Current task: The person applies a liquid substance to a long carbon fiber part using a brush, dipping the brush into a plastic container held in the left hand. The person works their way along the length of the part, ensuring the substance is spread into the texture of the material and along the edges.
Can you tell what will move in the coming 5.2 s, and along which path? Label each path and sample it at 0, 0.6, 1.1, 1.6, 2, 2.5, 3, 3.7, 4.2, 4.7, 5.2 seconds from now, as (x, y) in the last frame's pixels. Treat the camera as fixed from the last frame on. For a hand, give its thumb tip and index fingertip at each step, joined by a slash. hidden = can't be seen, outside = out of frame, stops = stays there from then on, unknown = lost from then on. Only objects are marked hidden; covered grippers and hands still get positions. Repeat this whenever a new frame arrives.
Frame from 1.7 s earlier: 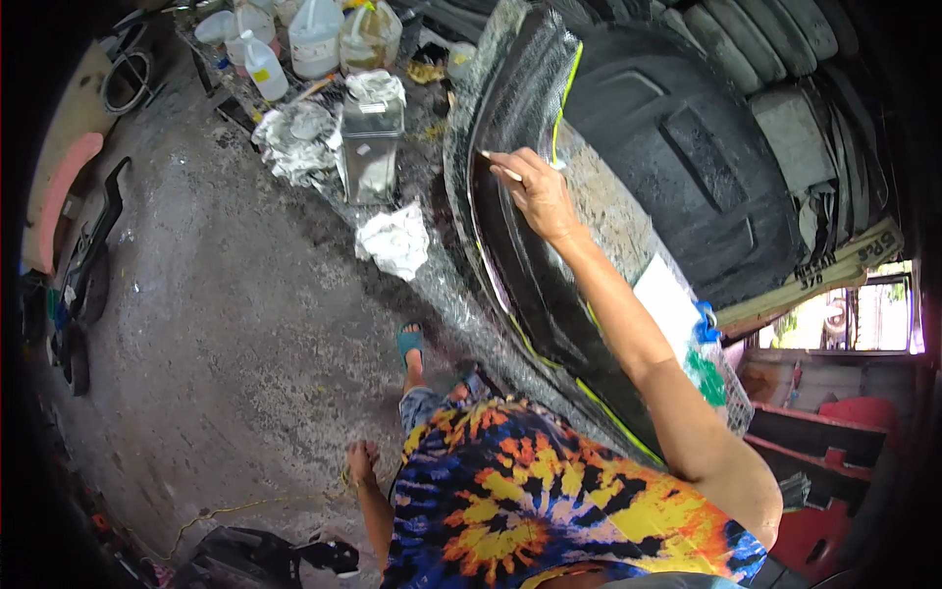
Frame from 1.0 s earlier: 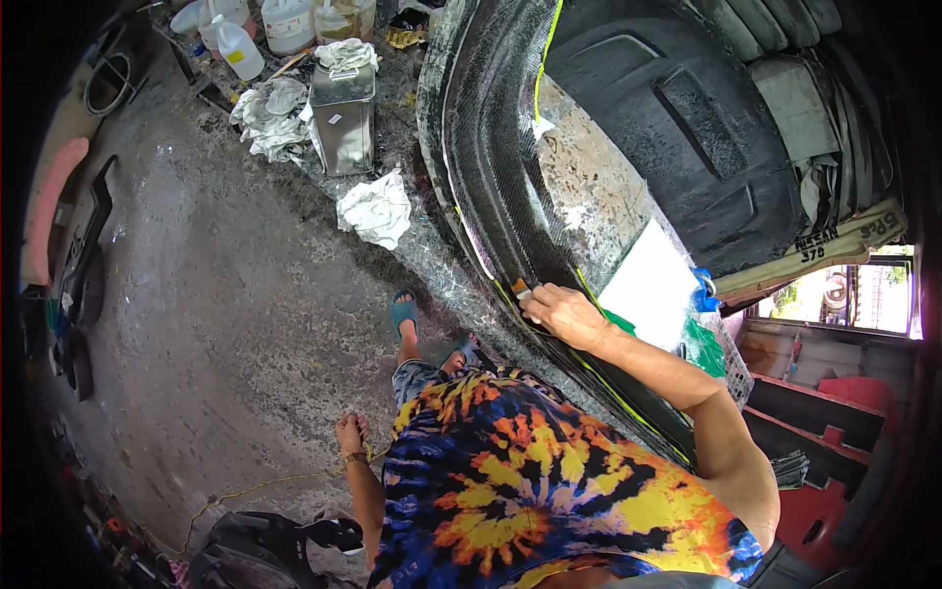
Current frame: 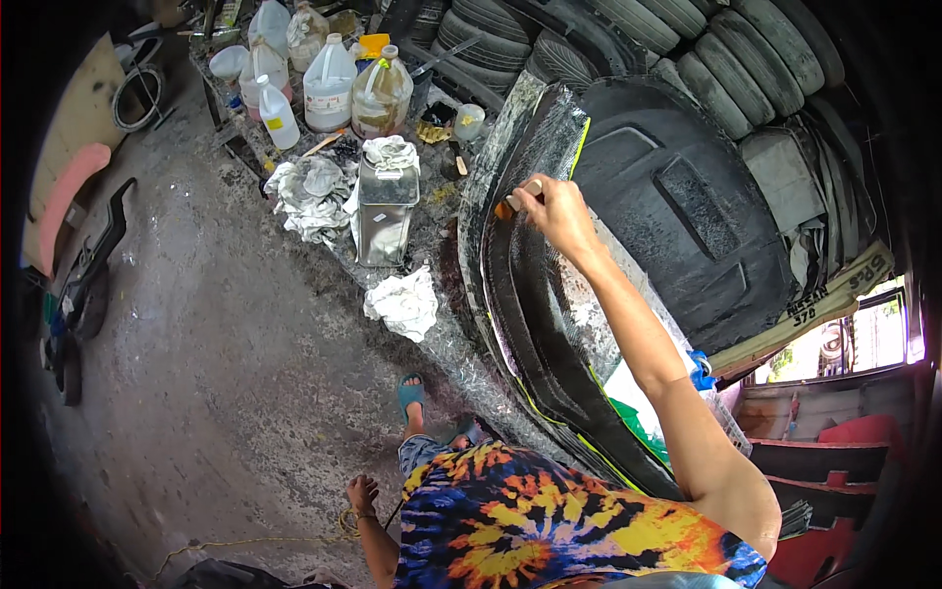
white-handled brush with orange bristles: (517, 199) (499, 266) (518, 253) (510, 273) (521, 310) (540, 353) (541, 333) (552, 300) (577, 405) (542, 340) (584, 391)
left hand: (361, 474)/(363, 474) (354, 473)/(357, 474) (338, 472)/(341, 474) (321, 472)/(324, 473) (322, 459)/(321, 460) (317, 425)/(316, 427) (326, 405)/(326, 406) (330, 424)/(333, 430) (329, 383)/(330, 386) (336, 399)/(337, 406) (342, 394)/(343, 399)
right hand: (518, 193)/(526, 199) (505, 290)/(507, 280) (518, 270)/(520, 255) (513, 291)/(512, 279) (522, 325)/(520, 312) (543, 369)/(540, 356) (546, 344)/(541, 342) (559, 311)/(551, 299) (577, 406)/(577, 404) (542, 353)/(542, 350) (581, 399)/(582, 394)

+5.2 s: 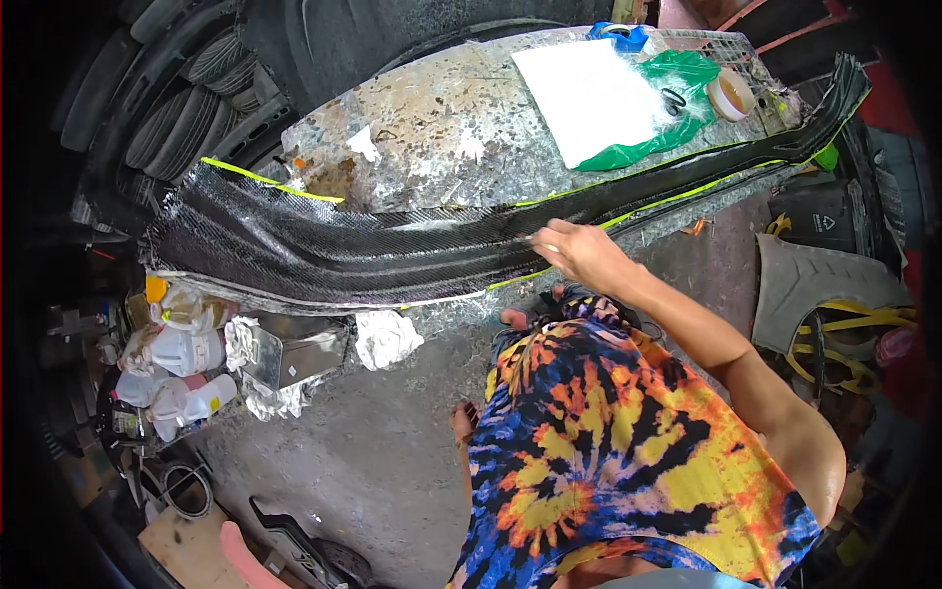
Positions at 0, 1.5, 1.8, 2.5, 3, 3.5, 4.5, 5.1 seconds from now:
white-handled brush with orange bristles: (539, 241) (300, 202) (238, 184) (272, 196) (235, 179) (557, 239) (592, 214) (597, 191)
left hand: (460, 400)/(466, 400) (456, 412)/(465, 410) (450, 407)/(458, 403) (455, 402)/(466, 400) (450, 406)/(457, 403) (439, 411)/(448, 409) (471, 418)/(473, 417) (473, 421)/(475, 419)
right hand: (545, 252)/(541, 244) (298, 192)/(299, 199) (272, 200)/(250, 196) (293, 205)/(276, 198) (267, 197)/(239, 185) (575, 247)/(563, 236) (603, 219)/(593, 210) (607, 197)/(599, 191)

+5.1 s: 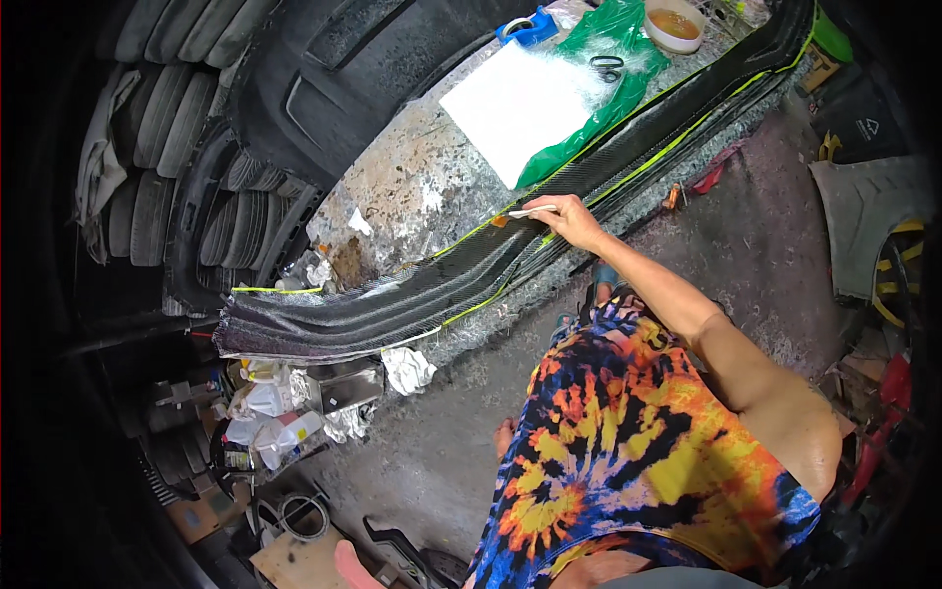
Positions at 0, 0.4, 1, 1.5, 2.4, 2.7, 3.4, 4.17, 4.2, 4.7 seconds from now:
white-handled brush with orange bristles: (524, 214) (518, 238) (491, 235) (639, 178) (642, 178) (652, 179) (623, 202) (557, 242) (555, 243) (567, 242)
left hand: (510, 428)/(514, 426) (507, 428)/(511, 427) (504, 428)/(508, 425) (555, 432)/(559, 430) (524, 410)/(527, 408) (514, 398)/(516, 398) (523, 388)/(525, 387) (498, 394)/(500, 392) (497, 394)/(499, 391) (489, 395)/(491, 392)
right hand: (534, 216)/(528, 211) (514, 250)/(518, 238) (499, 245)/(494, 235) (647, 183)/(640, 177) (650, 196)/(641, 184) (661, 194)/(653, 179) (627, 222)/(621, 209) (559, 259)/(554, 249) (558, 260)/(552, 250) (574, 250)/(574, 242)

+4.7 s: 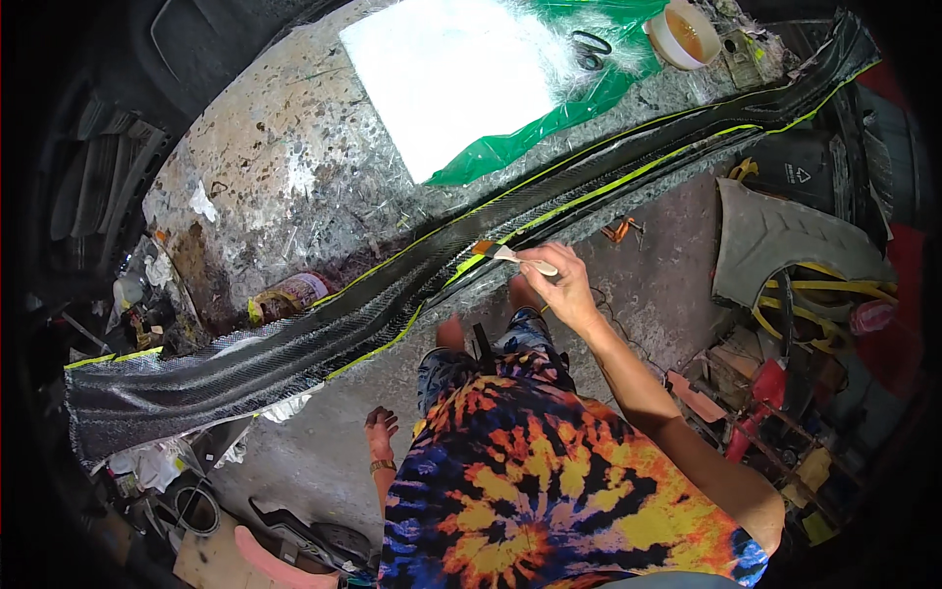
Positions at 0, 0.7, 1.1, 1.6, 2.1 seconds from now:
white-handled brush with orange bristles: (512, 256) (504, 246) (490, 254) (479, 259) (526, 224)
right hand: (523, 270)/(523, 258) (516, 256)/(516, 248) (502, 263)/(501, 255) (492, 263)/(492, 255) (537, 221)/(538, 221)

